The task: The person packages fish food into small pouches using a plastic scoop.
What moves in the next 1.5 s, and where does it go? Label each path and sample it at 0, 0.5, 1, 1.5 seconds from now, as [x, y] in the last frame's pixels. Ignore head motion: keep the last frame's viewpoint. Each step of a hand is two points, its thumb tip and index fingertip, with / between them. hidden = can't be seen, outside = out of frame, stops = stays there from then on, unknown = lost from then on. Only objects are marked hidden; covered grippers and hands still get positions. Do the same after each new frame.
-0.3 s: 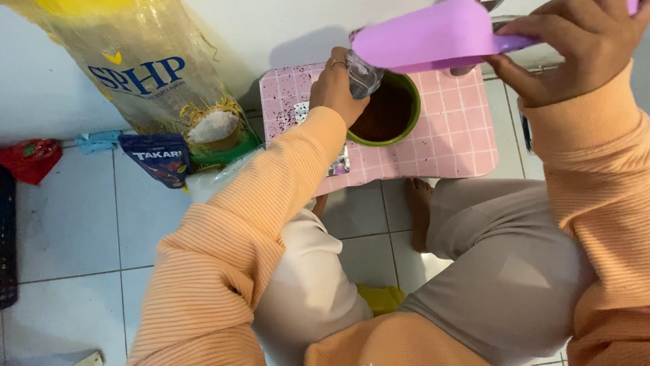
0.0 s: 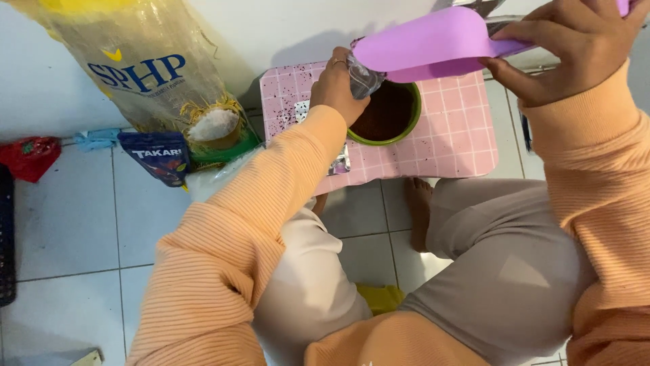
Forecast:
purple plastic scoop: [447, 45] [453, 39] [451, 49] [463, 55]
right hand: [480, 47]/[499, 30] [490, 41]/[503, 31] [490, 54]/[498, 44] [511, 58]/[510, 57]

